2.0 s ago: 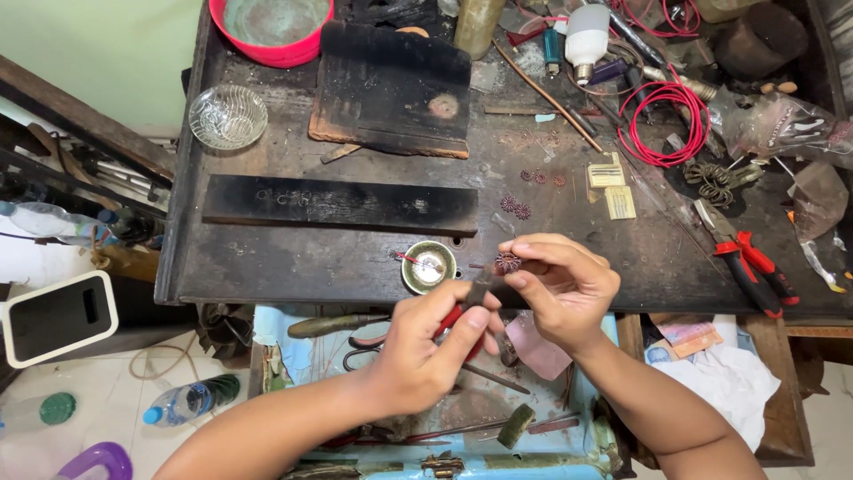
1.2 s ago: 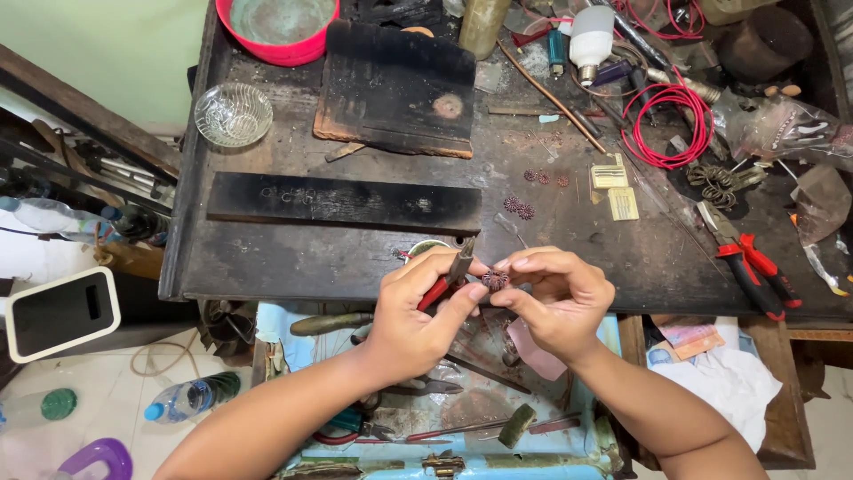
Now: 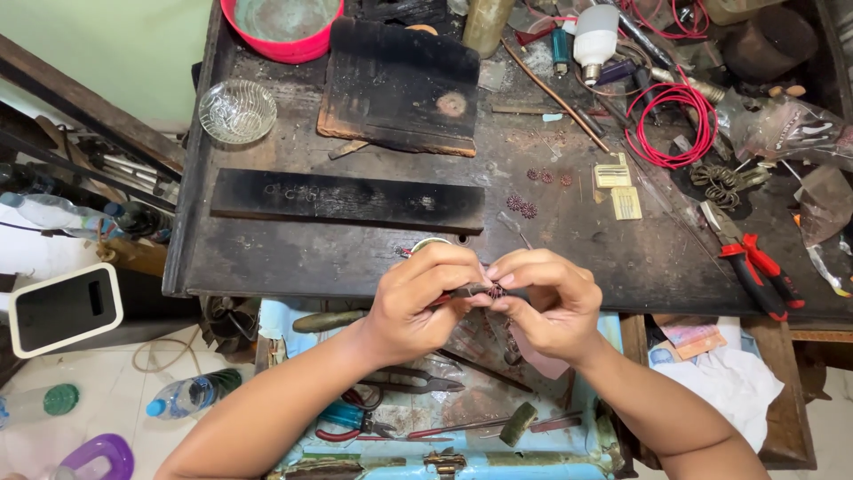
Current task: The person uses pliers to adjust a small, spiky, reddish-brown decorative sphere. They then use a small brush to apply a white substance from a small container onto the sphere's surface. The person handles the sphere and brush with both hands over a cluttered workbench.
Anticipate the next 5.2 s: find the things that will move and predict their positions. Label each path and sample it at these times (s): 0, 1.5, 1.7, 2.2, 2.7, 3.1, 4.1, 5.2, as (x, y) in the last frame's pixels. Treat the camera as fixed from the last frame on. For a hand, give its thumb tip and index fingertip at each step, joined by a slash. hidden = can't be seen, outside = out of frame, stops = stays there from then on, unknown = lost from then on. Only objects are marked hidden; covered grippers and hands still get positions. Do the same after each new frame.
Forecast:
small spiky reddish-brown sphere: (494, 289) (490, 297) (491, 294) (488, 275) (491, 277) (492, 275) (506, 227) (469, 247)
small red-handled needle-nose pliers: (456, 293) (467, 301) (465, 296) (446, 257) (446, 253) (449, 257) (513, 394) (471, 379)
left hand: (487, 288)/(481, 290) (471, 280)/(484, 295) (478, 284)/(485, 290) (481, 281)/(480, 264) (475, 276)/(482, 263) (484, 286)/(485, 261) (496, 378)/(492, 378) (407, 267)/(405, 258)
right hand: (489, 299)/(503, 286) (491, 305)/(502, 299) (494, 299)/(501, 293) (487, 293)/(516, 257) (491, 285)/(506, 269) (490, 285)/(504, 274) (518, 238)/(519, 220) (472, 255)/(470, 235)

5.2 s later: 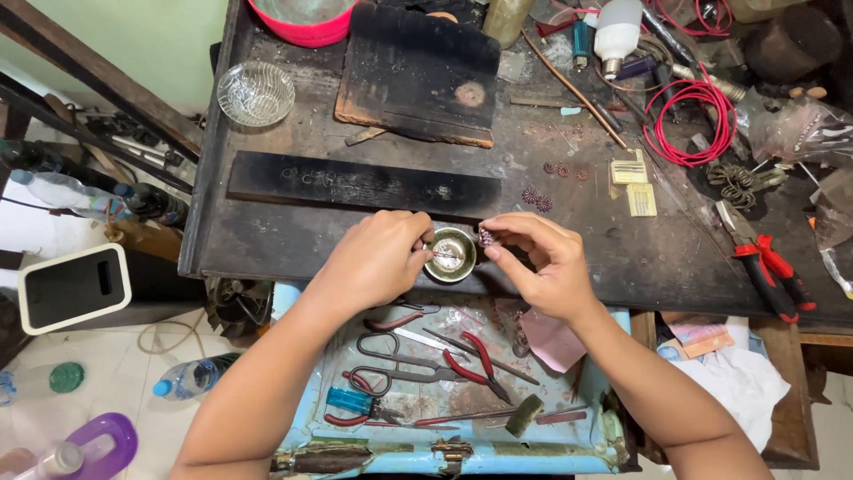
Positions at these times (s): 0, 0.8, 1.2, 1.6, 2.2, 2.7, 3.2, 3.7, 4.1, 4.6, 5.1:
small spiky reddish-brown sphere: (486, 237) (473, 244) (466, 247) (477, 247) (505, 261) (517, 236) (506, 222) (514, 209) stops
thin red-handled brush: (435, 252) (417, 233) (419, 231) (425, 233) (448, 234) (442, 244) (427, 238) (424, 242) (451, 222) (451, 210) (443, 207)
left hand: (422, 255)/(420, 246) (408, 226)/(410, 234) (409, 225)/(415, 228) (413, 227)/(423, 229) (430, 230)/(444, 229) (428, 247)/(433, 243) (420, 240)/(426, 241) (412, 243)/(407, 244) (421, 247)/(440, 243) (455, 287)/(445, 227) (447, 285)/(437, 225)
right hand: (489, 245)/(488, 225) (452, 262)/(449, 257) (470, 251)/(461, 228) (484, 258)/(486, 239) (510, 273)/(521, 258) (518, 252)/(535, 231) (509, 236)/(521, 205) (516, 222)/(529, 195) stops

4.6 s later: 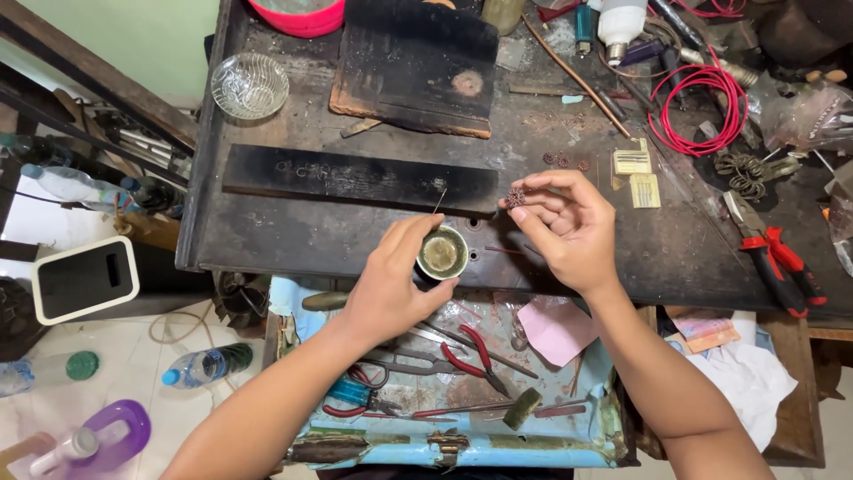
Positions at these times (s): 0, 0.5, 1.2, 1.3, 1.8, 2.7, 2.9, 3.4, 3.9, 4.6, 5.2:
small spiky reddish-brown sphere: (514, 199) (513, 200) (512, 201) (511, 201) (509, 201) (509, 204) (508, 204) (506, 206) (504, 213) (515, 222) (505, 226)
thin red-handled brush: (439, 203) (432, 201) (436, 205) (437, 205) (439, 208) (442, 211) (439, 211) (432, 202) (417, 229) (423, 234) (422, 234)
left hand: (450, 280)/(440, 220) (443, 278)/(432, 217) (446, 282)/(434, 223) (447, 282)/(434, 223) (449, 281)/(437, 227) (452, 287)/(441, 231) (448, 285)/(437, 230) (463, 273)/(437, 220) (405, 230)/(412, 227) (413, 232)/(420, 225) (409, 231)/(412, 231)
right hand: (518, 211)/(529, 185) (516, 212)/(528, 186) (514, 213)/(526, 186) (512, 214)/(525, 187) (512, 213)/(523, 188) (511, 214)/(522, 189) (513, 215)/(525, 189) (508, 218)/(519, 192) (508, 226)/(515, 203) (519, 230)/(524, 213) (507, 235)/(509, 218)

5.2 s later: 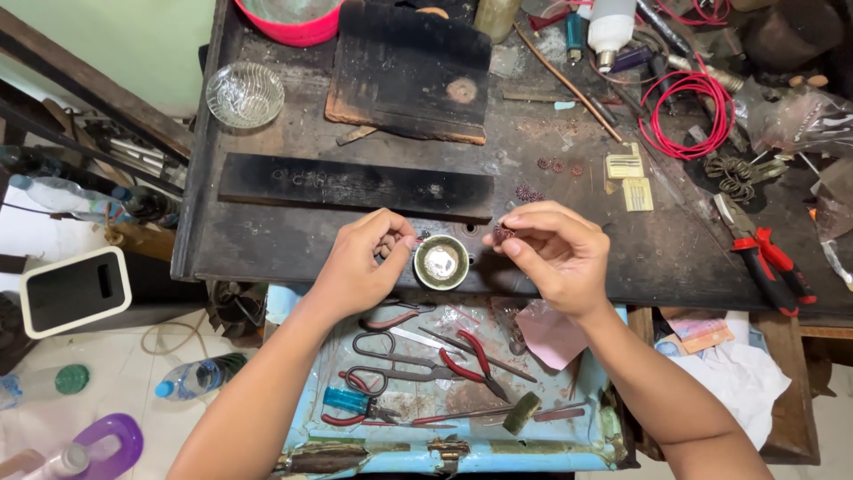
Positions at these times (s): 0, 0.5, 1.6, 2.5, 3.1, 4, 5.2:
small spiky reddish-brown sphere: (503, 232) (497, 218) (490, 225) (487, 229) (472, 242) (469, 251) (469, 252)
thin red-handled brush: (420, 241) (424, 251) (427, 251) (426, 251) (408, 239) (434, 256) (433, 254)
left hand: (406, 238)/(410, 238) (415, 246)/(412, 248) (422, 246)/(413, 251) (420, 246)/(412, 254) (396, 230)/(395, 241) (421, 253)/(421, 256) (423, 254)/(421, 257)
right hand: (504, 242)/(506, 225) (499, 230)/(503, 206) (487, 239)/(493, 212) (482, 244)/(488, 219) (472, 255)/(475, 229) (467, 262)/(476, 243) (465, 263)/(472, 245)

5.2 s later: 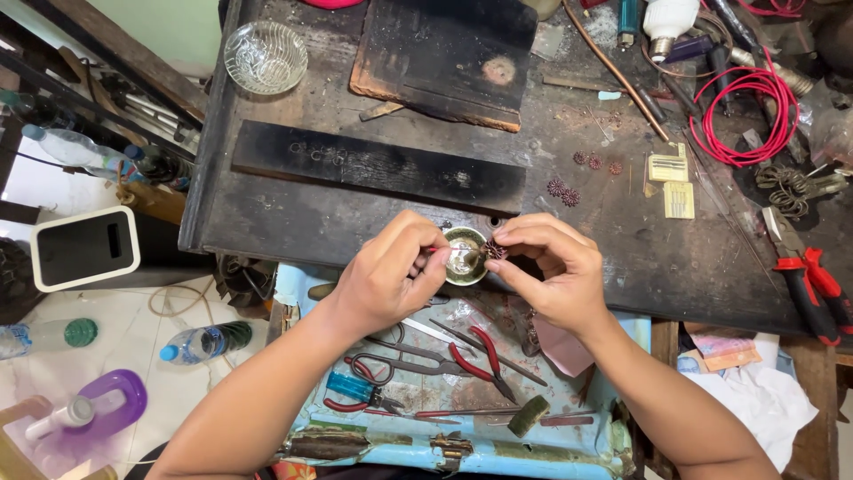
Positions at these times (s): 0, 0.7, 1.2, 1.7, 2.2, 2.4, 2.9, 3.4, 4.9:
small spiky reddish-brown sphere: (494, 249) (493, 247) (493, 247) (496, 243) (507, 235) (506, 233) (506, 235) (502, 242) (494, 249)
thin red-handled brush: (457, 249) (456, 251) (458, 253) (437, 232) (452, 243) (450, 242) (451, 243) (445, 240) (456, 250)
left hand: (447, 248)/(444, 252) (452, 250)/(448, 252) (451, 255)/(447, 254) (429, 227)/(426, 237) (444, 239)/(440, 243) (442, 236)/(437, 241) (442, 237)/(435, 245) (431, 232)/(431, 242) (447, 248)/(444, 254)
right hand: (489, 260)/(499, 242) (491, 259)/(496, 236) (492, 257)/(497, 233) (498, 257)/(500, 228) (506, 250)/(511, 223) (509, 248)/(513, 221) (505, 251)/(512, 223) (501, 254)/(509, 230) (494, 261)/(499, 238)

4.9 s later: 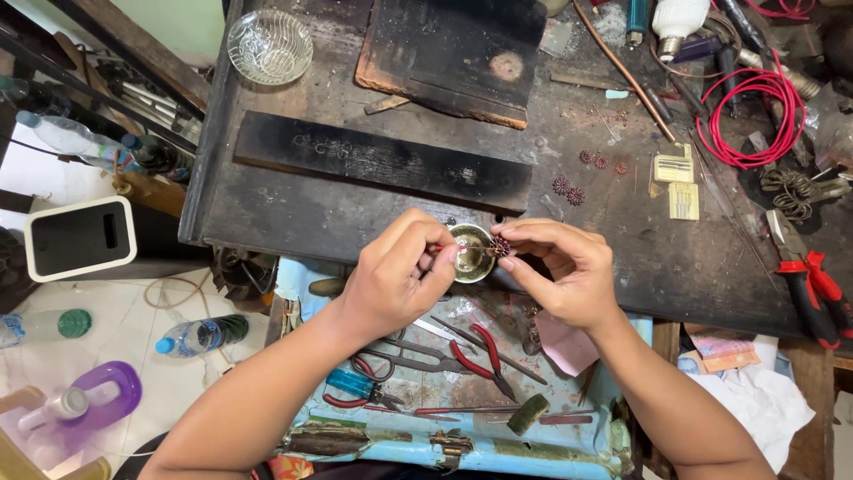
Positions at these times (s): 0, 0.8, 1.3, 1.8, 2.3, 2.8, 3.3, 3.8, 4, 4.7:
small spiky reddish-brown sphere: (500, 247) (500, 247) (499, 247) (500, 248) (501, 248) (501, 248) (508, 243) (513, 239) stops
left hand: (454, 244)/(451, 250) (457, 248)/(452, 252) (458, 248)/(452, 251) (458, 250)/(454, 253) (460, 252)/(456, 255) (459, 254)/(458, 255) (442, 231)/(438, 238) stops
right hand: (499, 259)/(505, 235) (501, 257)/(503, 229) (503, 257)/(505, 232) (506, 254)/(503, 231) (507, 254)/(504, 232) (508, 254)/(501, 233) (519, 251)/(508, 230) (525, 248)/(516, 226) (517, 252)/(518, 224) (520, 253)/(524, 222)

